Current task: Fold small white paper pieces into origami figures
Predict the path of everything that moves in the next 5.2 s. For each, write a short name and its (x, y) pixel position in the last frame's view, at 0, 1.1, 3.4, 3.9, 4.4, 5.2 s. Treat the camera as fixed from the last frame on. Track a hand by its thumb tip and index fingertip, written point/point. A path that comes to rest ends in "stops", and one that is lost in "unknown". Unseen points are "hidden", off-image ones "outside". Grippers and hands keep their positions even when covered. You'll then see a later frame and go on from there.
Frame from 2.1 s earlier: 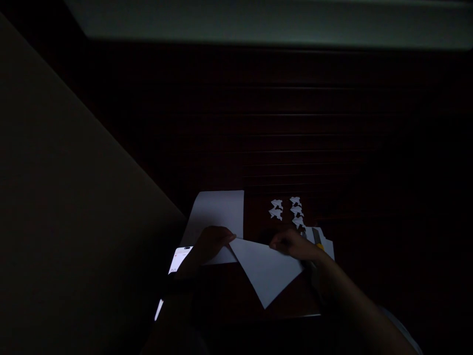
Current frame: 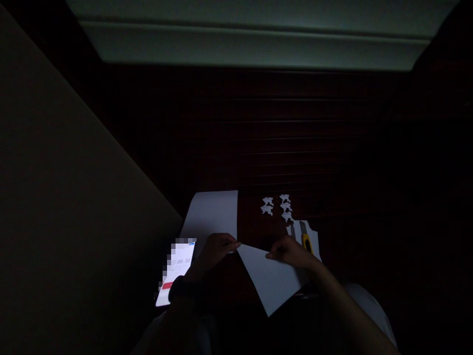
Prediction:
folded white paper: (271, 277) (267, 269) (260, 239) (253, 233) (255, 224) (247, 209)
left hand: (239, 242)/(238, 246) (231, 236)/(233, 237) unknown
right hand: (269, 257)/(273, 261) (271, 251)/(275, 255) (282, 242)/(273, 234) (278, 243)/(269, 234) (278, 231)/(269, 220) (270, 212)/(270, 199)

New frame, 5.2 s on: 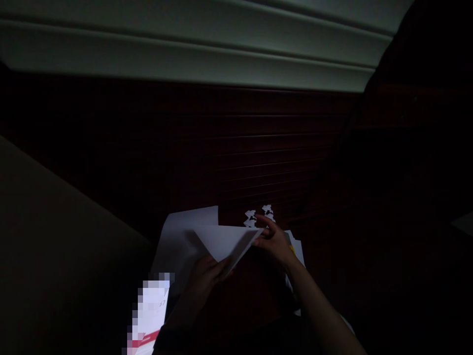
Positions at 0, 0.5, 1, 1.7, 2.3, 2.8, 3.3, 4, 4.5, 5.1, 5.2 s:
folded white paper: (228, 244) (234, 240) (230, 253) (227, 270) (234, 253) (227, 269) (234, 264) (228, 261) (224, 262) stops
left hand: (230, 261)/(233, 257) (224, 258)/(223, 247) (232, 256)/(230, 245) (227, 253)/(225, 253) (225, 262)/(222, 261) (228, 273)/(235, 274) unknown
right hand: (253, 245)/(252, 228) (247, 233)/(244, 228) (231, 258)/(229, 253) (239, 247)/(234, 243) (240, 237)/(238, 238) (236, 243)/(233, 244) (239, 240)/(237, 241) (234, 249)/(229, 246) (232, 258)/(227, 253) (234, 251)/(232, 248) (234, 249)/(233, 247)

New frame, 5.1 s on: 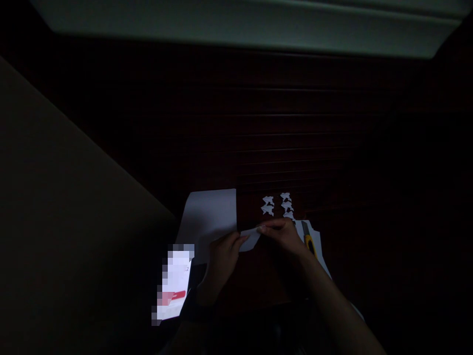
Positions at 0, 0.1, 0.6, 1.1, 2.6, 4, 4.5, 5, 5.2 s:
folded white paper: (250, 240) (250, 240) (250, 242) (251, 246) (249, 233) (249, 238) (250, 239) (248, 254) (247, 257)
left hand: (245, 238)/(245, 244) (245, 238)/(246, 243) (250, 239)/(248, 236) (252, 239)/(250, 243) (245, 236)/(249, 233) (245, 238)/(249, 236) (249, 237)/(249, 239) (249, 238)/(252, 233) (248, 237)/(251, 234)
right hand: (261, 230)/(258, 227) (261, 228)/(259, 226) (260, 226)/(259, 226) (261, 225)/(260, 227) (259, 232)/(257, 228) (260, 234)/(260, 231) (258, 231)/(256, 231) (258, 229)/(260, 237) (257, 232)/(260, 241)

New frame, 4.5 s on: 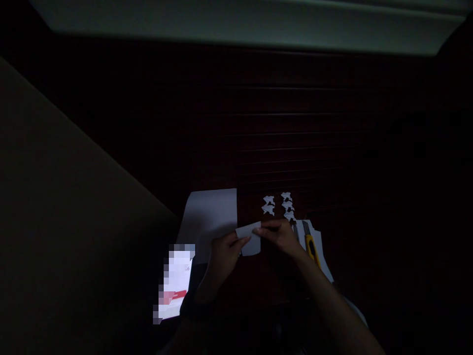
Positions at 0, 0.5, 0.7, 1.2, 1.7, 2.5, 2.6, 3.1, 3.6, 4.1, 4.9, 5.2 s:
folded white paper: (250, 240) (248, 254) (247, 257) (248, 255) (250, 251) (248, 239) (249, 235) (250, 240) (247, 250) (247, 253) (250, 245) (252, 239)
right hand: (258, 231)/(256, 231) (257, 229)/(260, 237) (257, 233)/(260, 242) (258, 230)/(259, 240) (260, 228)/(260, 237) (258, 233)/(256, 229) (259, 234)/(257, 231) (261, 230)/(261, 230) (258, 231)/(257, 237) (259, 230)/(263, 240) (262, 228)/(263, 235) (264, 224)/(261, 227)

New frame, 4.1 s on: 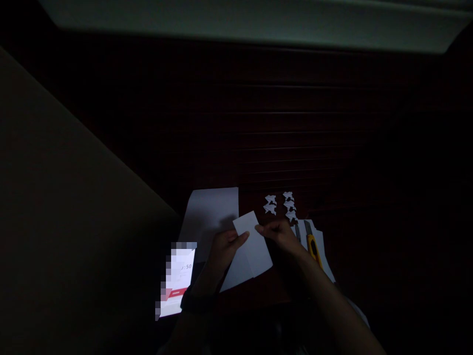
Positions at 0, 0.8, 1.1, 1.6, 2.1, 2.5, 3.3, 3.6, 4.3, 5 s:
folded white paper: (248, 251) (251, 244) (253, 238) (248, 244) (248, 241) (247, 245) (244, 244) (242, 243) (240, 242) (237, 241)
left hand: (249, 235)/(251, 237) (249, 235)/(251, 238) (248, 237)/(254, 233) (252, 247)/(253, 235) (249, 238)/(249, 238) (244, 230)/(249, 238) (242, 232)/(244, 238) (240, 231)/(241, 237) (238, 228)/(238, 236) (235, 228)/(235, 237)
right hand: (260, 228)/(264, 239) (263, 226)/(264, 234) (266, 223)/(262, 226) (260, 230)/(260, 239) (258, 232)/(259, 241) (260, 232)/(261, 240) (258, 234)/(260, 244) (257, 235)/(260, 245) (256, 237)/(257, 247) (257, 242)/(260, 249)

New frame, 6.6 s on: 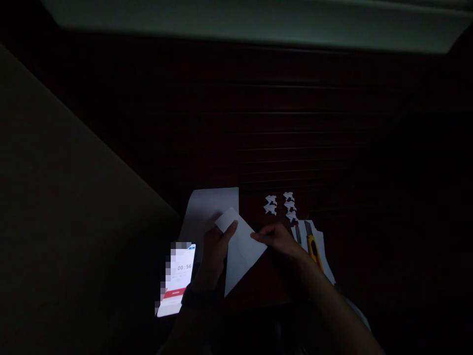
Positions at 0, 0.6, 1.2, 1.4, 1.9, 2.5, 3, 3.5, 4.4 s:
folded white paper: (241, 248) (237, 244) (232, 244) (235, 241) (247, 234) (251, 238) (252, 243) (254, 250) (254, 247)
left hand: (238, 224)/(236, 226) (238, 223)/(231, 232) (228, 219)/(219, 238) (233, 223)/(229, 234) (251, 236)/(249, 235) (249, 236)/(249, 239) (252, 242)/(250, 247) (256, 253)/(250, 259) (256, 251)/(246, 259)
right hand: (256, 236)/(257, 244) (256, 236)/(253, 239) (259, 238)/(256, 241) (259, 231)/(256, 232) (258, 230)/(259, 233) (259, 234)/(260, 232) (260, 235)/(263, 231) (263, 229)/(268, 229) (265, 223)/(265, 224)

